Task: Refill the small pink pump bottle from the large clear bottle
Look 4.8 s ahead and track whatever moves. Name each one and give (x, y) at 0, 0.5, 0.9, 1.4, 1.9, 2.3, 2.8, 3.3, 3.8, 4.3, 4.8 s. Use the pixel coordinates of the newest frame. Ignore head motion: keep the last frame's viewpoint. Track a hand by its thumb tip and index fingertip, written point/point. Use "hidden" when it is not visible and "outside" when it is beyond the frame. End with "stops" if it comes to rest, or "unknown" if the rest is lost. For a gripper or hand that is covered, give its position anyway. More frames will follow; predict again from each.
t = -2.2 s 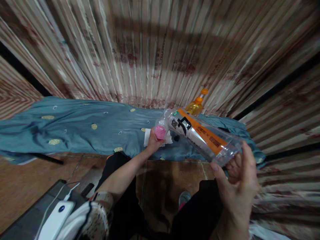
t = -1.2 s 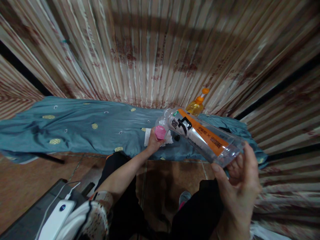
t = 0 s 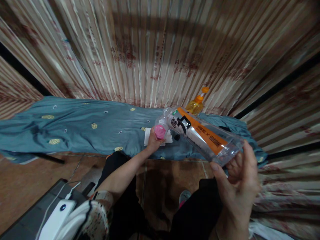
right hand: (206, 162)/(243, 141) (207, 161)/(243, 140) (207, 161)/(246, 141) (207, 160)/(244, 140) (206, 161)/(246, 140) (206, 161)/(246, 140) (207, 161)/(242, 151) stops

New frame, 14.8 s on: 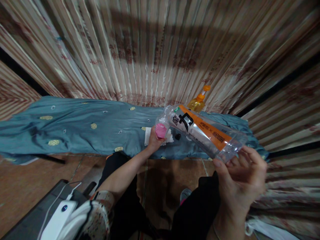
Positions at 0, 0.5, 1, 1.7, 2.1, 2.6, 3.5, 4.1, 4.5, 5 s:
large clear bottle with orange label: (206, 133) (206, 133) (208, 133) (208, 131) (209, 131) (209, 131) (210, 130) stops
right hand: (209, 159)/(241, 149) (209, 159)/(245, 148) (214, 157)/(246, 147) (216, 156)/(252, 144) (217, 156)/(252, 144) (217, 156)/(253, 143) (218, 155)/(254, 140) (219, 153)/(254, 137) stops

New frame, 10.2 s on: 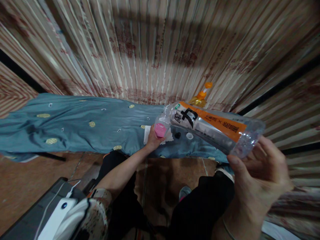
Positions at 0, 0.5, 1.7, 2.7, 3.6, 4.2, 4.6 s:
large clear bottle with orange label: (214, 127) (214, 128) (214, 124) (217, 120) (218, 119) stops
right hand: (218, 154)/(263, 138) (218, 155)/(264, 139) (223, 151)/(264, 131) (229, 143)/(262, 121) (229, 142)/(266, 118) (229, 140)/(265, 117) (227, 139)/(267, 115)

